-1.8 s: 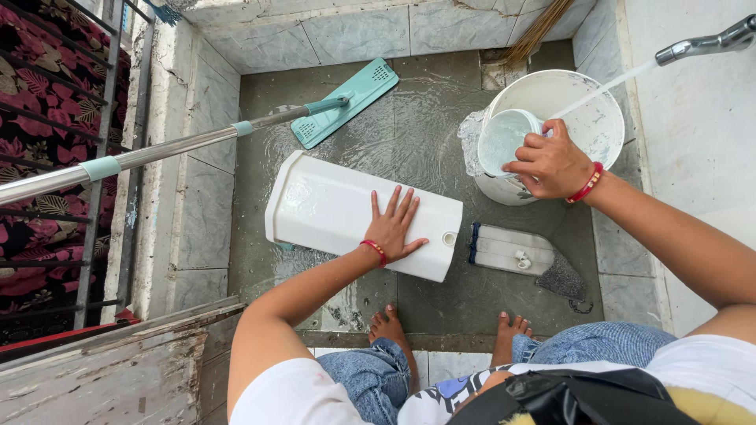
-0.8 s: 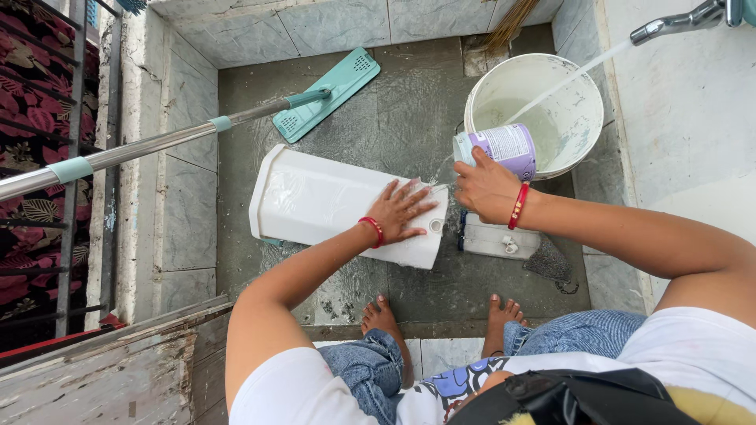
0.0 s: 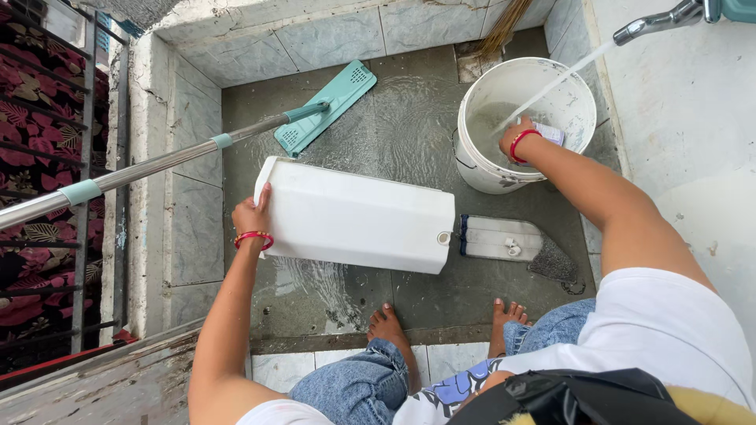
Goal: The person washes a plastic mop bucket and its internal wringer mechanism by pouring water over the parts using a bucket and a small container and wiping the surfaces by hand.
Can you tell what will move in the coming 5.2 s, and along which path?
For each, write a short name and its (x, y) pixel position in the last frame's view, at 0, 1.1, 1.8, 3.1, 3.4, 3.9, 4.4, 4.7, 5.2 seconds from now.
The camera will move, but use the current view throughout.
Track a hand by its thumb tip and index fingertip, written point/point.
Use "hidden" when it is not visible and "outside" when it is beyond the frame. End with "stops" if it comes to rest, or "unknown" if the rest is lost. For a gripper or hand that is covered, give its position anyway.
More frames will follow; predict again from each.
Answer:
white plastic mop bucket: (357, 216) (343, 195) (347, 139) (368, 153) (363, 145) (353, 135) (387, 126) (348, 198) (304, 204)
small purple-labelled container: (537, 138) (467, 133) (531, 125) (408, 3) (429, 26) (502, 134) stops
left hand: (267, 186)/(261, 210) (266, 166)/(260, 187) (377, 197)/(352, 195) (393, 70)/(389, 63) (307, 115)/(293, 73) (312, 171)/(297, 128) (316, 171)/(325, 179) (278, 220)/(289, 232) (189, 192)/(197, 169)
right hand: (515, 156)/(511, 151) (484, 193)/(470, 180) (512, 141)/(509, 137) (381, 74)/(367, 72) (405, 96)/(400, 96) (370, 222)/(350, 188) (364, 178)/(400, 170) (384, 171)/(405, 164) (429, 177)/(416, 175)

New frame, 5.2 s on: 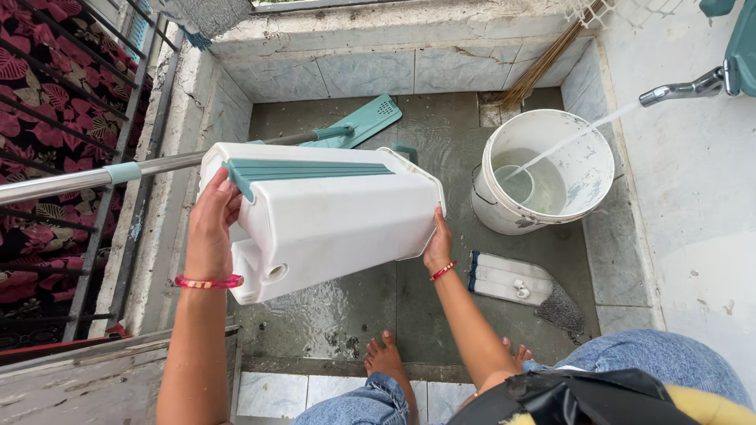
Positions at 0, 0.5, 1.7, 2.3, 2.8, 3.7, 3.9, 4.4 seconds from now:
white plastic mop bucket: (325, 216) (331, 204) (325, 198) (208, 258) (142, 392) outside outside outside
left hand: (224, 188)/(231, 170) (281, 179)/(269, 139) (298, 175)/(286, 146) (104, 261)/(100, 211) outside outside outside outside
right hand: (440, 211)/(427, 207) (445, 218)/(431, 214) (427, 230)/(416, 236) (346, 205)/(339, 215) (253, 283)/(256, 299) (265, 331)/(273, 339) (253, 359)/(255, 361) (255, 361)/(264, 362)

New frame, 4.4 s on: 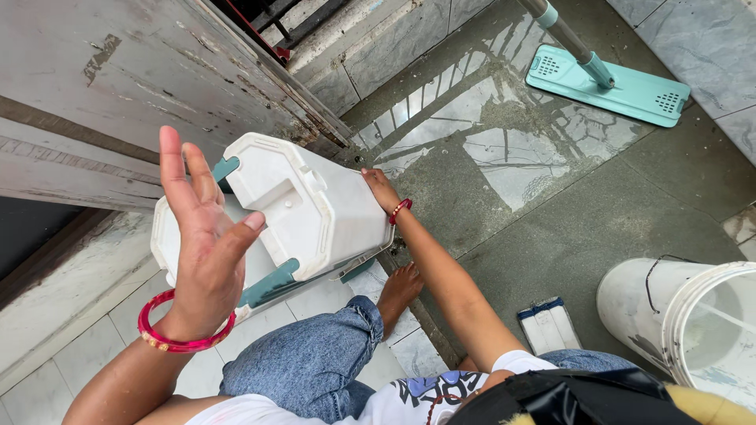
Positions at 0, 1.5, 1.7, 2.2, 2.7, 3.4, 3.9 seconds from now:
white plastic mop bucket: (289, 218) (236, 234) (235, 256) (251, 324) (223, 332) (202, 271) (215, 258)
left hand: (267, 220)/(175, 135) (400, 246)/(408, 174) (377, 262)/(393, 191) (273, 234)/(263, 175) (243, 252)/(248, 217) (128, 260)/(107, 257) (320, 240)/(303, 247)
right hand: (364, 171)/(364, 175) (369, 202)/(362, 205) (365, 210)/(358, 214) (267, 332)/(274, 324) (265, 369)/(256, 353) (311, 236)/(280, 222) (551, 213)/(542, 189)

